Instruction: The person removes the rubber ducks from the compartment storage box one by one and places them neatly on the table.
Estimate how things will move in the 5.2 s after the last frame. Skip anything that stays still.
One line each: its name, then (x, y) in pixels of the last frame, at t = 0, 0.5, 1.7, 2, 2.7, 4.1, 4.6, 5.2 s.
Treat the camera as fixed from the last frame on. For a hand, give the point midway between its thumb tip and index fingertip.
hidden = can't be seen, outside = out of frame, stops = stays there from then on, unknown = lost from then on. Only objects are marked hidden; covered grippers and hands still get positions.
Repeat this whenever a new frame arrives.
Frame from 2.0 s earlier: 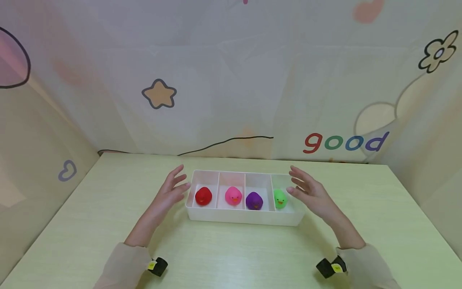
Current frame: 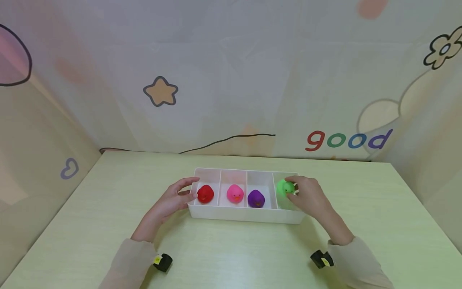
green rubber duck: (286, 189) (301, 179) (317, 194) (315, 198) stops
right hand: (285, 185) (302, 177) (315, 191) (313, 192) (312, 194) (298, 184) (274, 184) (256, 188)

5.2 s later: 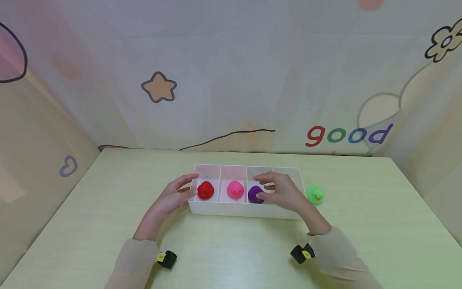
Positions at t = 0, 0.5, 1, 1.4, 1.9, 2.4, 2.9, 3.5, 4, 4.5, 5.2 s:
purple rubber duck: (256, 194) (256, 194) (254, 195) (254, 194) (258, 186) (275, 179) (298, 176) (330, 182) (341, 191) (337, 196) (334, 198)
right hand: (256, 184) (253, 188) (254, 194) (253, 192) (256, 185) (275, 177) (298, 174) (327, 178) (336, 187) (332, 192) (330, 194)

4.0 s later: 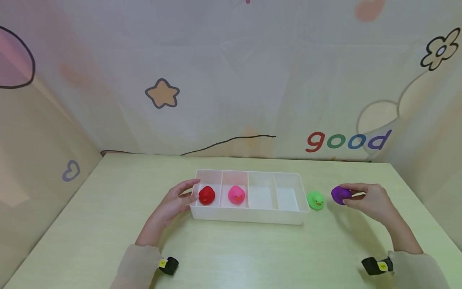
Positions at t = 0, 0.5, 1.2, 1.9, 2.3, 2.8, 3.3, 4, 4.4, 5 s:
purple rubber duck: (341, 195) (338, 201) (334, 203) stops
right hand: (336, 191) (333, 197) (331, 198) (331, 192) (321, 184) (294, 180) (266, 180) (237, 184) (234, 187) (235, 194)

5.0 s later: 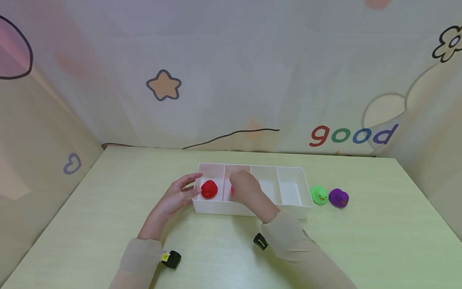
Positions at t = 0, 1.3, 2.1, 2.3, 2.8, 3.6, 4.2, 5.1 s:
pink rubber duck: (234, 189) (252, 178) (294, 175) (307, 175) (328, 180) (355, 187) (359, 195) (357, 199)
right hand: (238, 189) (253, 177) (294, 173) (306, 173) (327, 176) (352, 182) (354, 189) (354, 195)

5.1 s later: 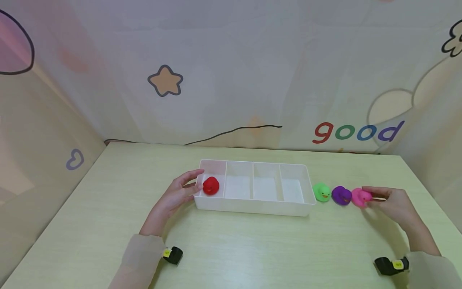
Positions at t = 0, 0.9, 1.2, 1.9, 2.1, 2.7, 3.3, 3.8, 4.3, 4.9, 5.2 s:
right hand: (358, 193) (353, 186) (343, 182) (308, 176) (295, 174) (255, 171) (223, 176) (209, 178) (210, 185) (208, 186) (211, 179)

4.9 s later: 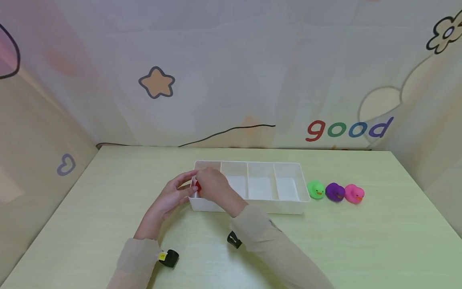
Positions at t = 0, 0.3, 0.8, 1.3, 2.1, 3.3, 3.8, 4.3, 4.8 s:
red rubber duck: (200, 186) (203, 180) (225, 174) (258, 172) (320, 173) (373, 181) (372, 189) (373, 192) (372, 193)
right hand: (203, 187) (206, 180) (226, 174) (259, 171) (320, 170) (366, 175) (365, 181) (367, 186) (367, 188)

